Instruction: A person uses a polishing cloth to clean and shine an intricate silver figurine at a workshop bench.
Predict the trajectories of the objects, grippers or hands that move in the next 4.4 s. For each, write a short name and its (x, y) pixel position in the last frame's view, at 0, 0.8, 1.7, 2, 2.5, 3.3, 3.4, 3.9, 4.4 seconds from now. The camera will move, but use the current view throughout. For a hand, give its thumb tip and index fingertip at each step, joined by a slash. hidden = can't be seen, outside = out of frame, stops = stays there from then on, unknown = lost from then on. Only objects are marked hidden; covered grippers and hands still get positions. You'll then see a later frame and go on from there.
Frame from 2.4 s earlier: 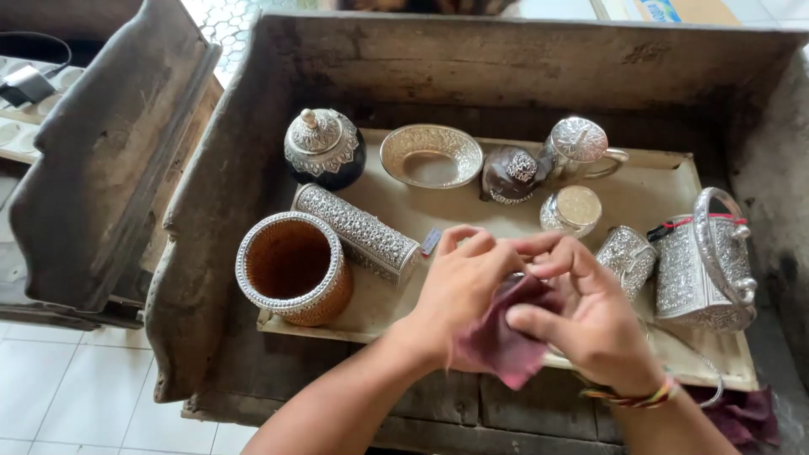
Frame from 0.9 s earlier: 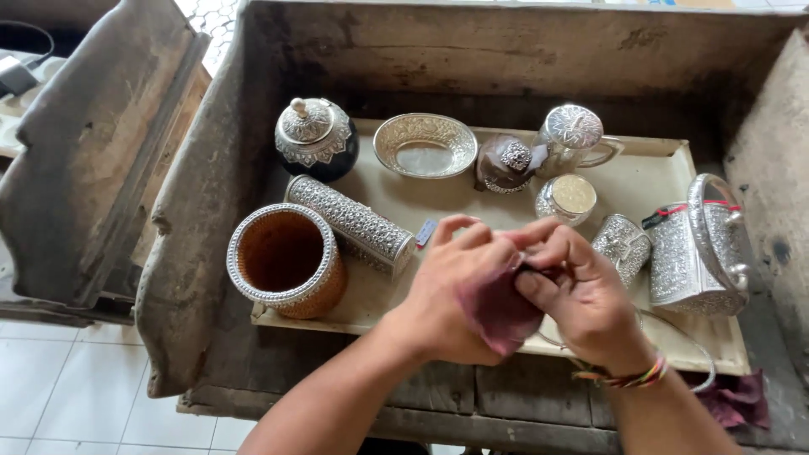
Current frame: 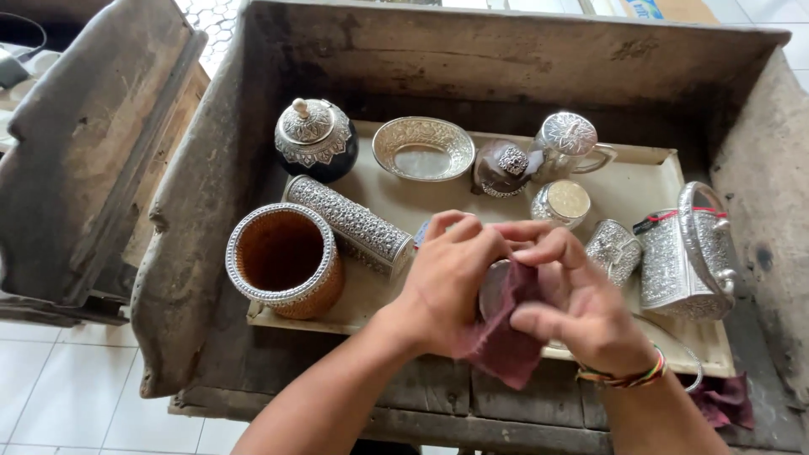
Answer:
maroon polishing cloth: (508, 329) (498, 307) (512, 322) (493, 302) (501, 312) (489, 304) (499, 313) (516, 325) (509, 325)
left hand: (518, 313)/(509, 261) (512, 327)/(513, 271) (525, 376)/(510, 263) (509, 338)/(509, 273) (512, 343)/(508, 272) (509, 336)/(518, 263) (505, 361)/(505, 275) (514, 283)/(516, 248) (516, 282)/(531, 274)
right hand: (520, 316)/(526, 270) (516, 280)/(531, 277) (516, 300)/(525, 274) (510, 270)/(535, 281) (517, 280)/(528, 277) (504, 272)/(519, 271) (507, 288)/(522, 275) (511, 310)/(528, 263) (576, 277)/(554, 260)

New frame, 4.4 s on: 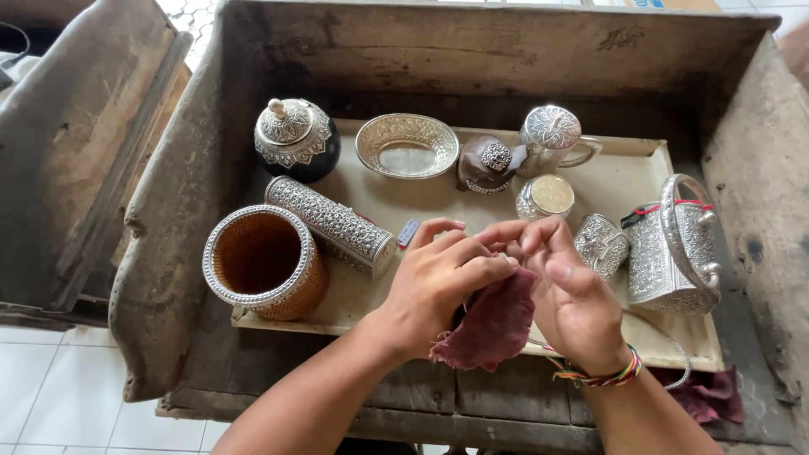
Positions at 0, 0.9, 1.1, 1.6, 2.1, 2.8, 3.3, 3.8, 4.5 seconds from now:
silver figurine with round base: (470, 298) (476, 299) (473, 300) (473, 301) (467, 278) (465, 275) (471, 274) (478, 273) (479, 269)
maroon polishing cloth: (490, 324) (494, 334) (492, 335) (492, 335) (479, 320) (478, 317) (481, 318) (489, 304) (489, 296)
left hand: (497, 280)/(512, 271) (501, 285)/(512, 281) (497, 281)/(514, 278) (501, 286)/(514, 280) (480, 266)/(482, 234) (475, 263)/(462, 204) (500, 331)/(497, 221) (513, 307)/(487, 197) (491, 249)/(472, 261)
right hand: (554, 275)/(534, 257) (622, 240)/(531, 185) (619, 246)/(566, 169) (618, 249)/(573, 171) (492, 293)/(486, 258) (490, 292)/(481, 257) (492, 283)/(484, 268) (506, 270)/(496, 271) (504, 277)/(499, 268)

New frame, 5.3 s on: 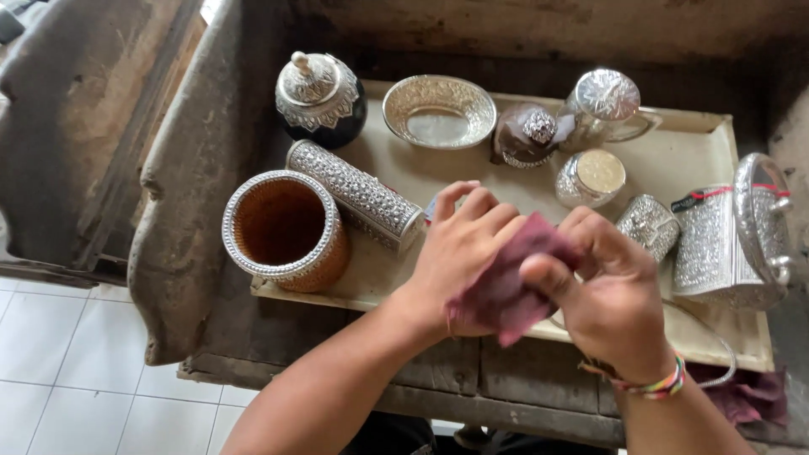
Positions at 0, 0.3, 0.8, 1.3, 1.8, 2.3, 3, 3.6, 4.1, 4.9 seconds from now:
maroon polishing cloth: (511, 283) (530, 305) (530, 310) (524, 310) (521, 309) (519, 307) (540, 290) (536, 293) (531, 302) (541, 292)
left hand: (545, 307)/(522, 243) (525, 284)/(516, 235) (541, 263)/(517, 238) (545, 274)/(516, 238) (527, 253)/(518, 237) (541, 298)/(519, 243) (550, 323)/(525, 241) (521, 297)/(519, 237) (536, 301)/(526, 240) (541, 258)/(525, 242)
right hand: (529, 269)/(563, 276) (522, 298)/(532, 238) (515, 315)/(536, 244) (516, 309)/(539, 243) (519, 297)/(543, 246) (524, 282)/(545, 251) (549, 258)/(541, 243) (529, 303)/(541, 243) (525, 302)/(546, 248) (556, 258)/(549, 250)

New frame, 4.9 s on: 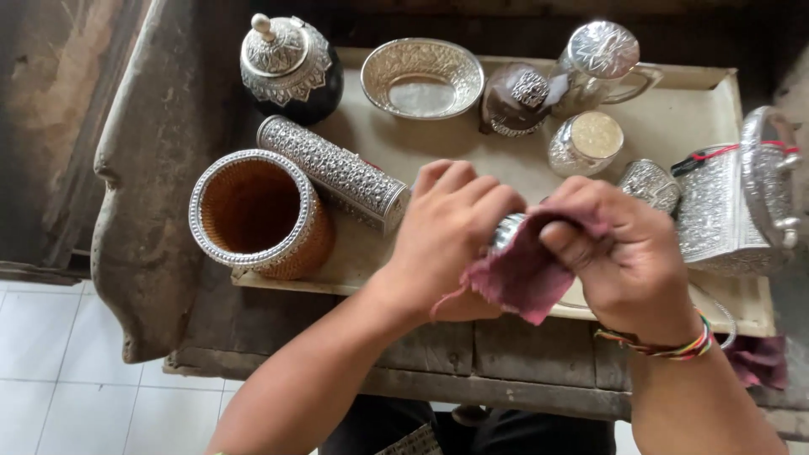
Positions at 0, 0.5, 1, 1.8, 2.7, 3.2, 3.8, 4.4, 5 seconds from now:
silver figurine with round base: (508, 235) (510, 243) (512, 243) (517, 243) (504, 240) (502, 241) (520, 237) (546, 269) (541, 277)
maroon polishing cloth: (531, 268) (497, 288) (542, 292) (513, 286) (513, 281) (507, 285) (505, 289) (510, 256) (511, 252)
left hand: (532, 231)/(514, 215) (522, 209)/(518, 207) (568, 264)/(522, 201) (537, 221)/(519, 221) (531, 266)/(506, 224) (528, 227)/(516, 218) (544, 244)/(519, 217) (522, 302)/(536, 218) (528, 280)/(512, 234)
right hand: (546, 230)/(539, 222) (502, 276)/(521, 214) (539, 276)/(513, 197) (516, 266)/(528, 228) (523, 269)/(512, 210) (519, 276)/(515, 218) (509, 282)/(528, 224) (526, 230)/(556, 246) (534, 224)/(546, 237)

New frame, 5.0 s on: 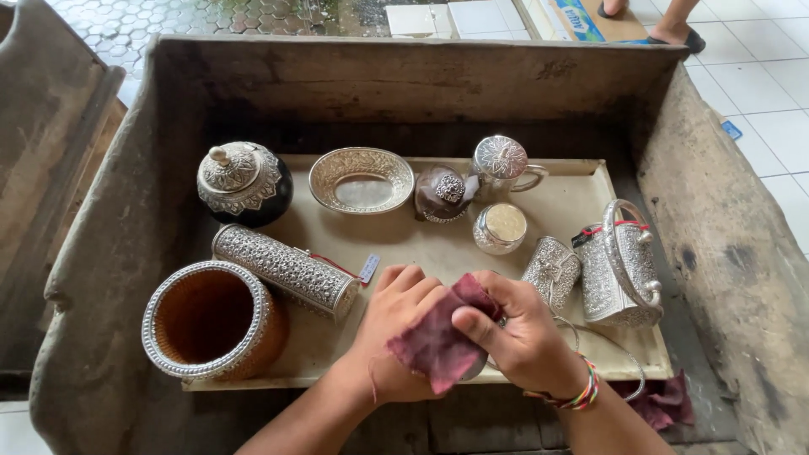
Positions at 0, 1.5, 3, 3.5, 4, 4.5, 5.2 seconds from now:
silver figurine with round base: (473, 356) (438, 321) (431, 322) (432, 310) (432, 306) (416, 323) (428, 311)
maroon polishing cloth: (442, 339) (438, 360) (469, 334) (538, 269) (509, 279) (416, 293) (455, 306)
left hand: (463, 360)/(445, 320) (469, 364)/(441, 311) (444, 351)/(445, 301) (447, 344)/(431, 310) (463, 346)/(441, 313) (442, 341)/(441, 319) (454, 334)/(431, 300)
right hand: (457, 314)/(471, 321) (438, 363)/(441, 298) (485, 298)/(473, 297) (552, 251)/(558, 251) (528, 287)/(535, 272) (429, 344)/(419, 319) (439, 358)/(441, 283)

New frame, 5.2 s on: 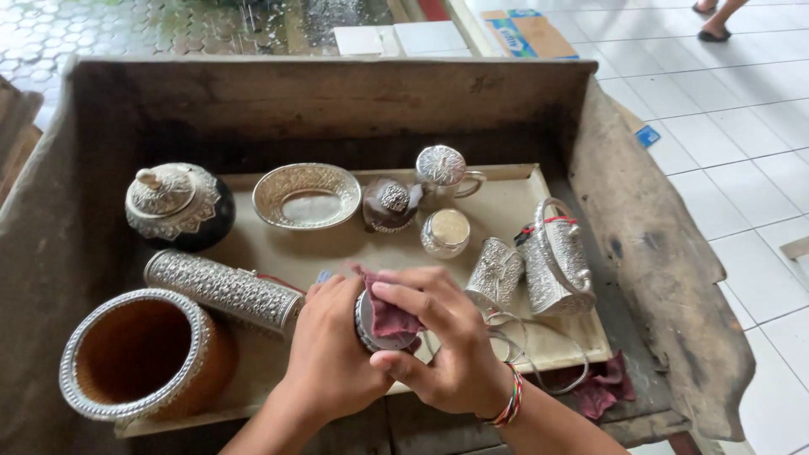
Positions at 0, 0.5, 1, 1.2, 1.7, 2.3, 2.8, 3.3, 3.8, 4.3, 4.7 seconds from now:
silver figurine with round base: (375, 321) (393, 306) (423, 301) (413, 328) (385, 337) (336, 303) (320, 283) (341, 296) (347, 304) (352, 307) (351, 312)
maroon polishing cloth: (392, 311) (404, 263) (415, 274) (419, 278) (413, 291) (405, 307) (375, 311) (386, 327) (386, 340) (402, 320) (395, 334)
left hand: (402, 341)/(378, 309) (404, 320)/(399, 300) (438, 395)/(410, 263) (411, 355)/(414, 266) (430, 362)/(396, 308) (383, 316)/(364, 286) (360, 297)/(359, 264) (388, 325)/(377, 284) (390, 322)/(375, 278) (394, 324)/(389, 294) (391, 343)/(398, 295)
right hand: (379, 364)/(378, 290) (428, 280)/(402, 257) (451, 241)/(410, 254) (430, 258)/(395, 279) (399, 286)/(403, 322) (393, 318)/(392, 309) (385, 376)/(368, 298) (408, 313)/(399, 306) (386, 334)/(377, 293) (392, 312)/(374, 281) (403, 337)/(368, 284)

